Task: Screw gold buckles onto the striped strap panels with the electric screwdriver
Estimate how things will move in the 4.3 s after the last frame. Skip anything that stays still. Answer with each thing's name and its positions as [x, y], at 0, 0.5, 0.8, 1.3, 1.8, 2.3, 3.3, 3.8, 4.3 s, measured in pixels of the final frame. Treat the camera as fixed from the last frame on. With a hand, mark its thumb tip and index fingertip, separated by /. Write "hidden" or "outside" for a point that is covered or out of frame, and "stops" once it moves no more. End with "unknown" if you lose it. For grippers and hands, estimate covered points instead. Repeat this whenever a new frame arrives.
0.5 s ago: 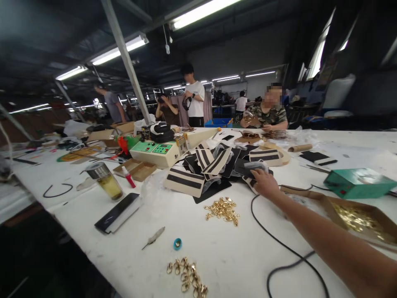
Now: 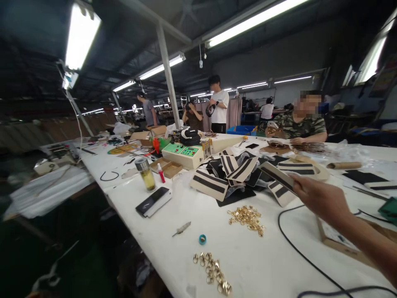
black panel with beige striped back: [279, 178] outside outside outside outside outside hidden hidden hidden
gold buckle: hidden hidden hidden [233, 289] outside outside outside outside hidden
right hand: [296, 187]/[290, 178] outside outside/[234, 295] [234, 294]/[237, 288] [239, 284]/[237, 289] outside outside outside outside

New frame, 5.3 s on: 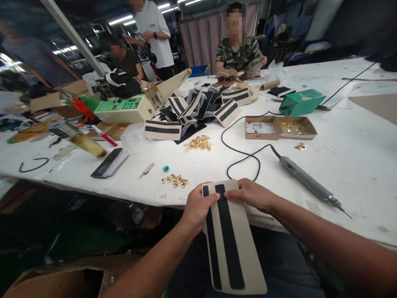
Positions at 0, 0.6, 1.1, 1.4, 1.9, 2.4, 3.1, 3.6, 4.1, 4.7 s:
black panel with beige striped back: [231, 236] [232, 233] [223, 222] [226, 212] [223, 203] [225, 207] [225, 213] [226, 233] [228, 235] [229, 237]
right hand: [225, 195]/[230, 200] [226, 195]/[229, 195] [226, 192]/[226, 189] [225, 191]/[227, 186] [317, 146]/[316, 147] [329, 149]/[331, 152] [337, 150]/[336, 152] [324, 143]/[325, 149] [221, 193]/[223, 196] [221, 193]/[224, 195]

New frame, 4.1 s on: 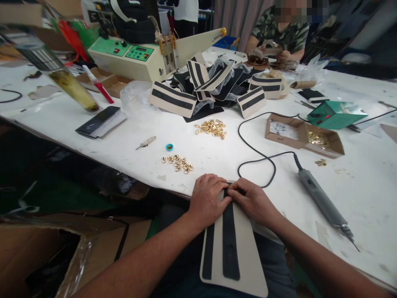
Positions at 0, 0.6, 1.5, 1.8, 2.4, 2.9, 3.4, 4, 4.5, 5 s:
black panel with beige striped back: [231, 240] [232, 242] [232, 237] [229, 232] [227, 232] [231, 237] [232, 243] stops
gray electric screwdriver: [323, 201] [323, 201] [323, 201] [322, 194] [363, 179] [302, 165] [269, 165] [270, 166] [268, 168] [264, 170]
right hand: [231, 191]/[231, 195] [230, 191]/[232, 194] [234, 187]/[233, 192] [305, 187]/[315, 178] [374, 180]/[349, 174] [277, 163]/[278, 171] [237, 168]/[244, 171] [235, 173]/[241, 171] [232, 178]/[239, 173] [230, 181]/[238, 176]

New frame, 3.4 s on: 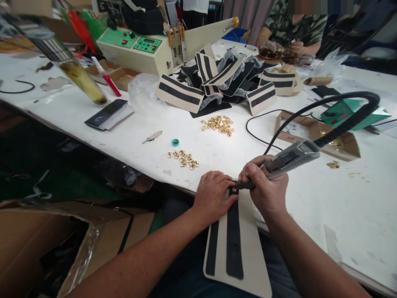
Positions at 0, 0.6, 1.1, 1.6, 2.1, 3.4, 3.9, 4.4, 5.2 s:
black panel with beige striped back: [236, 240] [236, 241] [237, 242] [236, 239] [237, 240] [238, 241] [238, 237] [238, 241] [244, 241]
gray electric screwdriver: [280, 164] [281, 165] [278, 166] [275, 168] [282, 163] hidden hidden [274, 170] [337, 198]
left hand: [237, 197]/[236, 186] [238, 197]/[236, 187] [239, 195]/[236, 186] [238, 195]/[236, 186] [238, 196]/[237, 187] [238, 194]/[236, 187] [238, 198]/[234, 188] [238, 197]/[235, 186] [234, 194]/[238, 175]
right hand: [246, 165]/[253, 169] [244, 170]/[250, 169] [240, 175]/[247, 170] [238, 178]/[246, 173] [246, 172]/[250, 175] unknown

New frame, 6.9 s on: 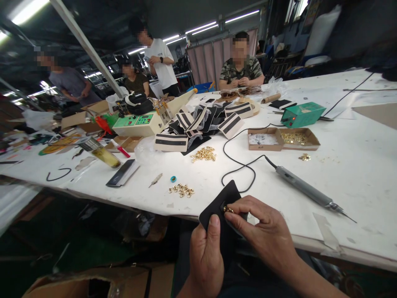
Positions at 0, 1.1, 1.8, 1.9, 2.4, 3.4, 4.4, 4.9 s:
black panel with beige striped back: [223, 223] [230, 224] [218, 249] [217, 249] [224, 250] [225, 249] [224, 256] [224, 258]
gray electric screwdriver: [305, 188] [305, 188] [305, 188] [305, 188] [305, 188] hidden [228, 177] [228, 181]
gold buckle: [228, 210] [224, 202] hidden hidden hidden hidden hidden hidden
left hand: [213, 217]/[223, 208] [219, 245]/[216, 194] [214, 213]/[209, 200] [213, 212]/[210, 202] [224, 213]/[224, 207] [225, 214]/[223, 207] stops
right hand: [228, 215]/[229, 217] [231, 228]/[228, 199] [232, 207]/[230, 200] [235, 206]/[234, 192] [234, 208]/[231, 205] unknown

